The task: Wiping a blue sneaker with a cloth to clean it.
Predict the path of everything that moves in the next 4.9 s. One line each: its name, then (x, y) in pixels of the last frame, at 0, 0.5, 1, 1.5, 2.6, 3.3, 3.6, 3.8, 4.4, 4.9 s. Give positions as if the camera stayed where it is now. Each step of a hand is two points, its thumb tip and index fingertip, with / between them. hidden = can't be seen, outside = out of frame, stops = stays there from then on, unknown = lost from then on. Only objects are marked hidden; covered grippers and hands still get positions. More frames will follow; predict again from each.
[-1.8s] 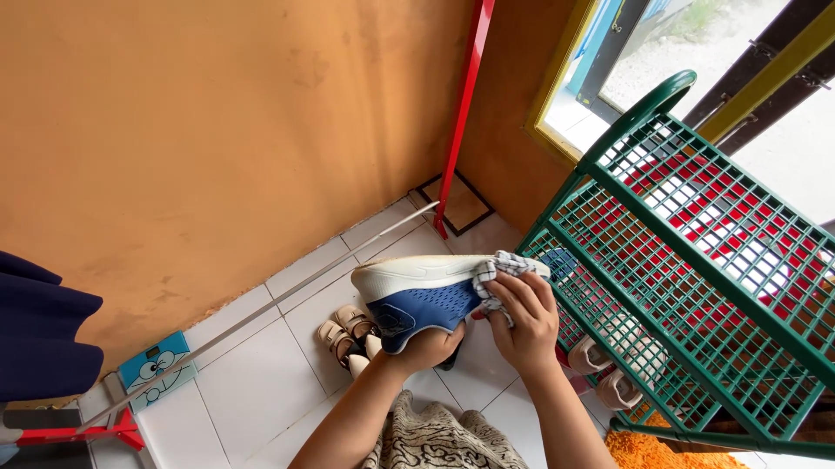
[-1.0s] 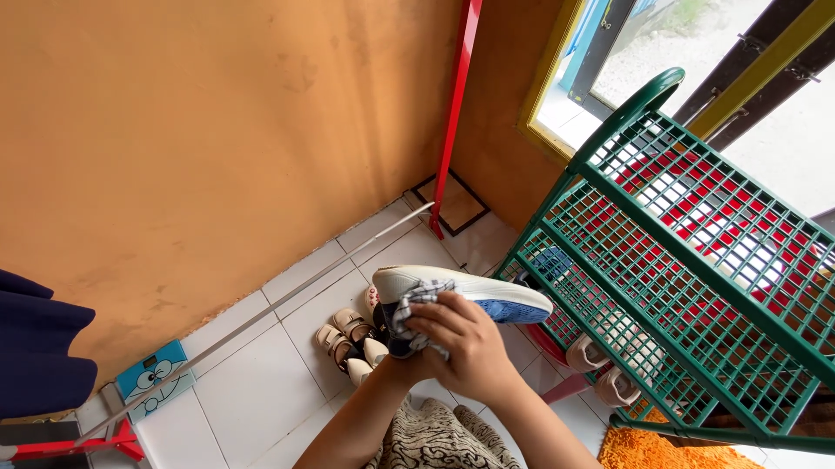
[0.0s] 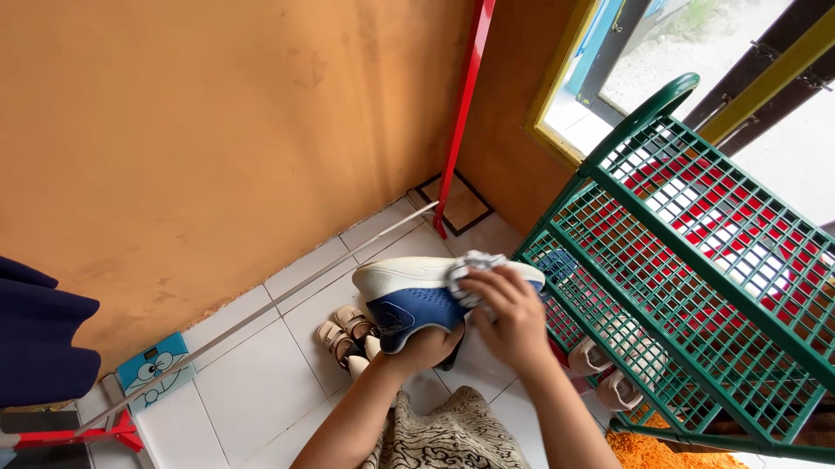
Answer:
blue sneaker with white sole: (437, 294) (452, 274) (437, 257) (462, 268) (462, 259) (454, 259) (443, 266) (453, 264) (454, 278) (449, 276)
white checkered cloth: (472, 275) (518, 258) (448, 317) (483, 295) (493, 277) (474, 309) (490, 264) (461, 300) (508, 260) (481, 298)
left hand: (466, 323)/(462, 301) (460, 274)/(466, 281) (377, 266)/(420, 249) (469, 278)/(484, 275) (466, 297)/(468, 278) (426, 261)/(437, 252) (455, 284)/(450, 259) (427, 263)/(436, 257) (425, 263)/(437, 252) (410, 254)/(422, 247)
right hand: (480, 306)/(461, 285) (513, 289)/(508, 263) (436, 336)/(448, 307) (478, 300)/(485, 287) (475, 296)/(479, 271) (465, 352)/(463, 320) (461, 299)/(464, 269) (449, 336)/(443, 308) (470, 298)/(478, 265) (461, 328)/(463, 303)

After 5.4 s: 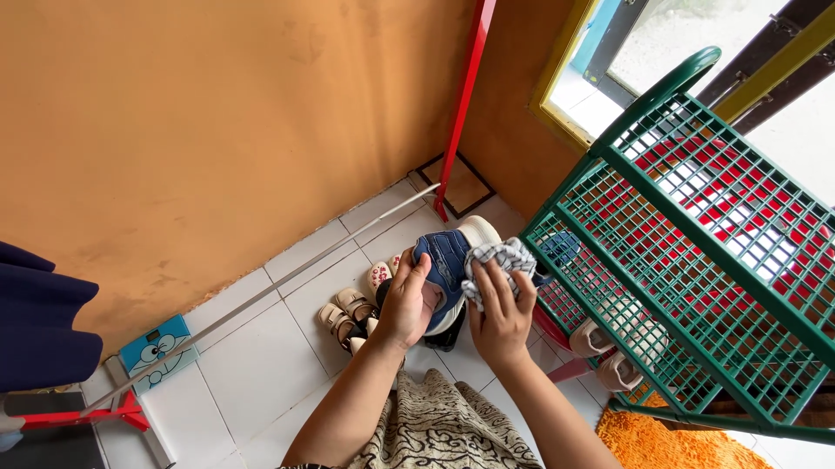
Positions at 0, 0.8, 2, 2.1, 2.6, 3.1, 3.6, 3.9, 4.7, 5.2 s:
blue sneaker with white sole: (447, 270) (424, 271) (537, 286) (530, 287) (482, 277) (421, 270) (390, 266) (378, 265) (361, 293) (356, 296)
white checkered cloth: (500, 264) (496, 300) (538, 354) (532, 353) (499, 343) (447, 337) (427, 342) (425, 344) (429, 361) (455, 323)
left hand: (421, 253)/(431, 246) (446, 306)/(439, 264) (500, 344)/(520, 340) (491, 337)/(508, 346) (457, 333)/(486, 334) (407, 333)/(419, 320) (344, 309)/(359, 294) (366, 325)/(369, 308) (363, 336)/(334, 309) (343, 337)/(323, 318)
right hand: (467, 293)/(474, 266) (483, 299)/(492, 280) (524, 366)/(535, 340) (517, 362)/(529, 338) (476, 359)/(494, 330) (433, 344)/(437, 325) (434, 351)/(416, 329) (422, 342)/(412, 331) (427, 359)/(414, 360) (443, 331)/(463, 299)

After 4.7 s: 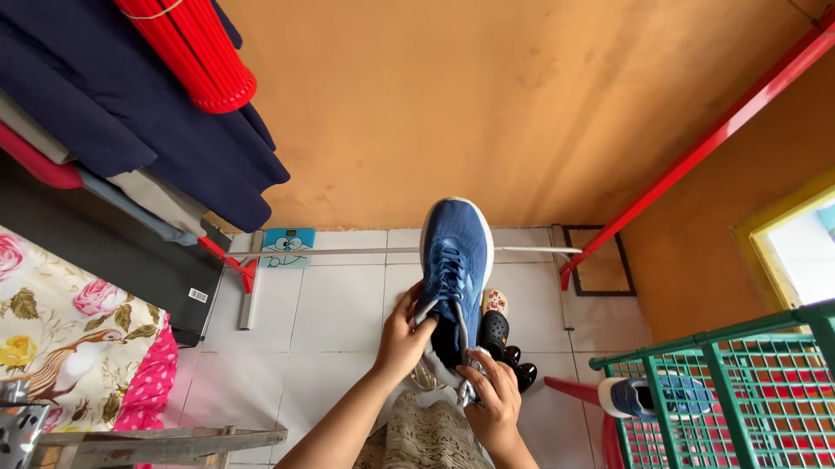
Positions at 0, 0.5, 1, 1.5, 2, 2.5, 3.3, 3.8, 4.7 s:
blue sneaker with white sole: (455, 284) (451, 284) (459, 295) (451, 263) (476, 259) (478, 258) (506, 286) (513, 279) (566, 352)
white checkered cloth: (472, 378) (521, 364) (479, 267) (461, 305) (460, 265) (488, 313) (560, 291) (511, 350) (506, 420)
left hand: (433, 317)/(426, 282) (420, 307)/(416, 281) (427, 312)/(437, 290) (410, 280)/(418, 254) (419, 288)/(442, 260) (432, 262)/(447, 247) (456, 293)/(475, 276) (466, 281)/(485, 268) (507, 402)/(538, 352)
right hand: (471, 376)/(461, 367) (505, 362)/(542, 349) (487, 289)/(475, 260) (489, 332)/(450, 301) (465, 306)/(443, 259) (491, 330)/(484, 304) (548, 299)/(556, 275) (501, 366)/(523, 329) (504, 431)/(512, 410)

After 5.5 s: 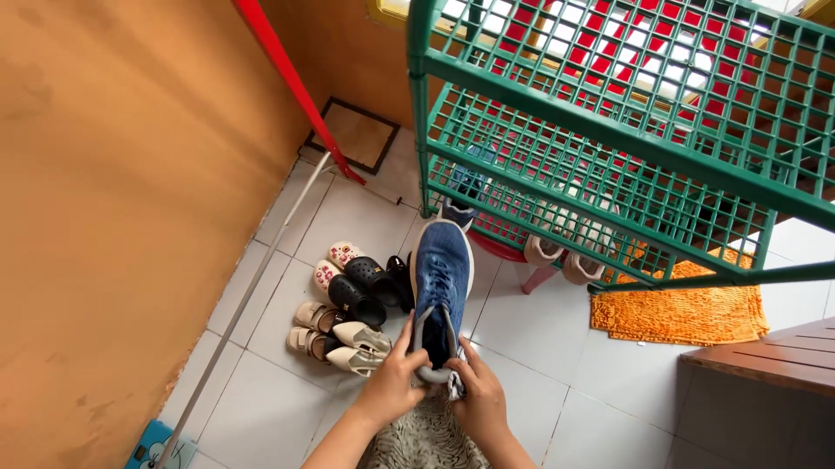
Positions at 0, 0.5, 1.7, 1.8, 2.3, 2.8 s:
blue sneaker with white sole: (441, 294) (470, 289) (503, 202) (503, 196) (500, 196) (496, 201)
white checkered cloth: (455, 382) (480, 362) (495, 257) (498, 248) (500, 236) (508, 243)
left hand: (433, 389)/(425, 372) (461, 359)/(454, 350) (475, 253)/(480, 235) (478, 247)/(484, 228) (480, 239)/(487, 217) (481, 241)/(479, 212)
right hand: (469, 401)/(449, 369) (476, 372)/(473, 347) (479, 256)/(494, 243) (481, 248)/(497, 235) (488, 241)/(500, 226) (492, 247)/(516, 230)

